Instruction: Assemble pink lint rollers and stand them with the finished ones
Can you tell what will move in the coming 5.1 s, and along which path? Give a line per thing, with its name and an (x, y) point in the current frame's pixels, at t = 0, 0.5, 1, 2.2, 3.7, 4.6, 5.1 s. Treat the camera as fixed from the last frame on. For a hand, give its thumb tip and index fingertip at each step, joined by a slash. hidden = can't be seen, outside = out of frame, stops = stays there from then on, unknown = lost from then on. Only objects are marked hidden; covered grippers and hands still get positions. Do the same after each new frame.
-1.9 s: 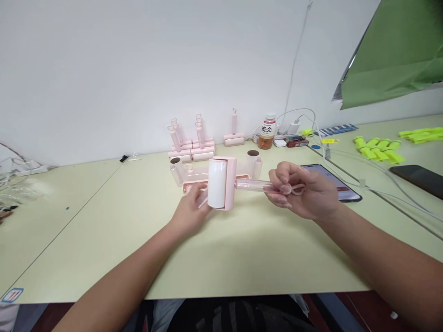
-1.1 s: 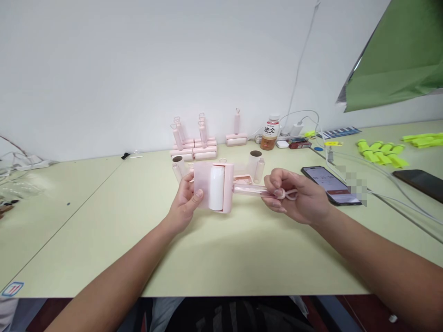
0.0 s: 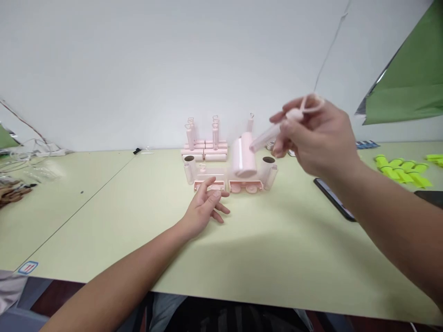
translucent roller cover: (238, 157) (250, 155) (245, 153) (245, 153) hidden hidden hidden
white adhesive roll: (190, 168) (190, 168) (190, 168) (190, 168) (202, 123) (257, 214) (249, 214)
left hand: (220, 190)/(215, 178) (235, 210)/(233, 201) (235, 212)/(235, 207) (235, 215)/(237, 214) (224, 209)/(226, 195) (223, 206)/(225, 204) (230, 208)/(235, 199)
right hand: (278, 125)/(283, 118) (249, 128)/(253, 125) (247, 143)/(254, 133) (251, 141)/(255, 134) (212, 117)/(212, 119) (255, 207)/(252, 200) (245, 225)/(240, 204)

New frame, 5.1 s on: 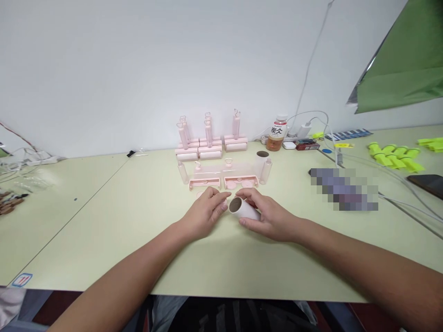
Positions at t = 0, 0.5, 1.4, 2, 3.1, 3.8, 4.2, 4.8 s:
white adhesive roll: (244, 209) (243, 214) (243, 212) (249, 214) (241, 195) (239, 194) stops
round pink end cap: hidden (227, 204) (232, 206) (248, 194) hidden hidden hidden hidden
round pink end cap: (200, 191) (200, 191) (200, 191) (204, 197) (216, 198) (216, 194) (216, 192) (217, 190)
left hand: (226, 205)/(231, 195) (228, 207)/(218, 208) (234, 218)/(232, 204) (208, 199)/(208, 196) (219, 193)/(211, 202) (218, 192)/(214, 198) (217, 192)/(214, 196) (219, 193)/(216, 192)
right hand: (241, 220)/(236, 200) (239, 226)/(235, 206) (239, 222)/(232, 198) (244, 199)/(248, 194) (251, 184)/(250, 186) (249, 188)/(250, 189) (246, 192)/(246, 192) (245, 192)/(243, 191)

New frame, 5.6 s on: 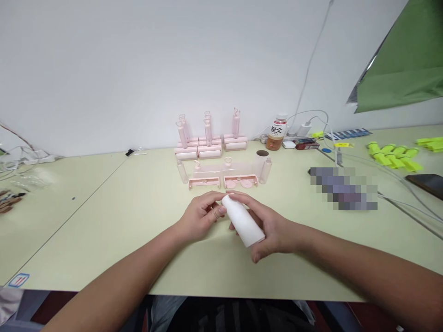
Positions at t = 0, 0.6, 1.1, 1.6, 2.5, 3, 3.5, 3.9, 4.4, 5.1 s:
white adhesive roll: (244, 221) (244, 225) (246, 208) (244, 210) (253, 222) (251, 222) (247, 224) (242, 225) (236, 226) (230, 223)
pink roller frame: (204, 182) (207, 181) (209, 198) (213, 200) (239, 212) (234, 214) (233, 216) (237, 220) (234, 215) (226, 207)
left hand: (227, 208)/(232, 200) (211, 201)/(211, 187) (208, 204)/(202, 206) (220, 187)/(219, 192) (245, 229)/(242, 210) (251, 229)/(237, 213) (248, 227)/(237, 218) (249, 229)/(238, 219) (246, 228)/(237, 204) (251, 227)/(233, 201)
right hand: (254, 262)/(229, 194) (248, 273)/(225, 217) (253, 196)/(234, 198) (253, 181)/(227, 207) (249, 192)/(229, 208) (243, 208)/(233, 218) (241, 197)/(226, 215) (239, 193)/(230, 214) (239, 192)/(217, 211) (236, 193)/(216, 215)

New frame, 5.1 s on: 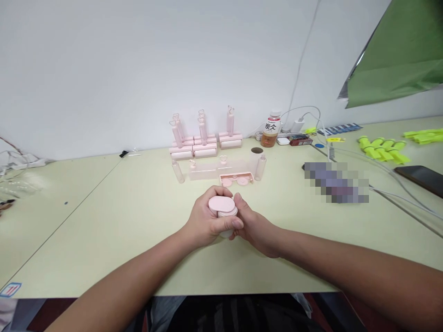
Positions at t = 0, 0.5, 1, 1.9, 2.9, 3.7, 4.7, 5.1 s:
white adhesive roll: (226, 221) (224, 212) (230, 196) (240, 189) (245, 190) (247, 196) (243, 201) (243, 204)
pink roller frame: (221, 206) (214, 206) (223, 203) (232, 194) (236, 196) (235, 199) (232, 204) (231, 207)
clear pink handle tube: (178, 172) (178, 172) (177, 174) (183, 173) (217, 203) (215, 202) (213, 207) (213, 208)
left hand: (247, 224)/(229, 199) (211, 186)/(221, 194) (193, 174)/(181, 165) (192, 175)/(190, 172) (223, 213)/(217, 203) (219, 207)/(220, 203) (220, 211)/(221, 208) (221, 212)/(222, 208)
right hand: (232, 191)/(213, 214) (214, 224)/(210, 213) (227, 204)/(227, 201) (239, 185)/(243, 197) (248, 186)/(234, 196) (245, 205)/(234, 193) (237, 216)/(231, 195) (237, 221)/(230, 202)

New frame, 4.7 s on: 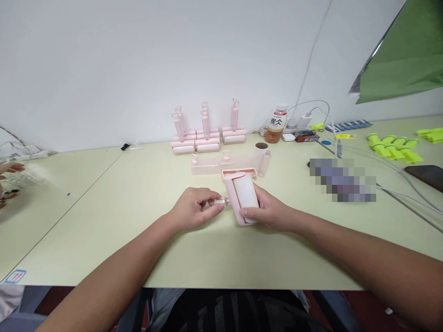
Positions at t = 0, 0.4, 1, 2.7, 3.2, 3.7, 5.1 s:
white adhesive roll: (246, 196) (246, 200) (251, 196) (323, 200) (331, 211) (313, 188) (223, 186)
pink roller frame: (234, 199) (233, 202) (238, 200) (299, 203) (305, 212) (293, 194) (231, 193)
clear pink handle tube: (215, 202) (215, 203) (220, 202) (266, 203) (267, 207) (260, 193) (252, 216)
pink cap with hanging loop: (195, 159) (195, 159) (195, 159) (234, 205) (233, 205) (232, 196) (277, 236)
left hand: (222, 206)/(223, 203) (223, 208)/(223, 203) (230, 205)/(225, 203) (235, 199)/(227, 217) (237, 201)/(230, 222) (233, 201)/(230, 201) (209, 179)/(210, 167)
right hand: (239, 212)/(233, 191) (239, 216)/(232, 197) (249, 190)/(231, 196) (252, 206)/(239, 201) (253, 211)/(242, 206) (249, 188)/(237, 191) (235, 202)/(239, 208)

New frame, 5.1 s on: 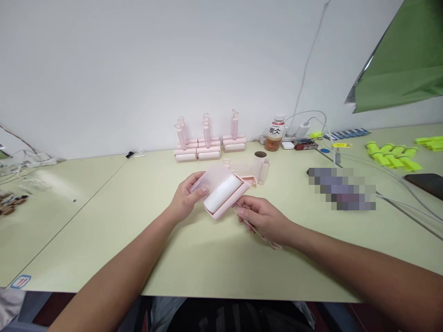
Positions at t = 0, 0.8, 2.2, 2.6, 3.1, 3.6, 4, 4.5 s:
white adhesive roll: (223, 194) (224, 190) (200, 165) (200, 166) (200, 165) (200, 165) (199, 165) (221, 136)
pink roller frame: (231, 201) (232, 200) (208, 171) (207, 172) (207, 172) (207, 172) (207, 172) (228, 142)
clear pink handle tube: (252, 224) (252, 224) (228, 185) (227, 187) (227, 187) (227, 186) (227, 187) (247, 153)
pink cap with hanging loop: (275, 244) (274, 245) (248, 198) (246, 202) (247, 202) (247, 201) (247, 200) (263, 162)
translucent roller cover: (211, 179) (222, 188) (198, 163) (198, 164) (198, 163) (198, 163) (198, 163) (219, 134)
left hand: (209, 187)/(210, 175) (220, 197)/(222, 185) (204, 185)/(190, 163) (204, 185)/(191, 163) (204, 185)/(190, 162) (204, 185)/(190, 163) (205, 186)/(187, 161) (205, 184)/(192, 164)
right hand: (234, 210)/(239, 216) (234, 210)/(239, 215) (246, 196)/(247, 220) (241, 204)/(241, 224) (242, 207)/(242, 224) (245, 205)/(246, 220) (246, 206)/(246, 219) (262, 163)/(260, 174)

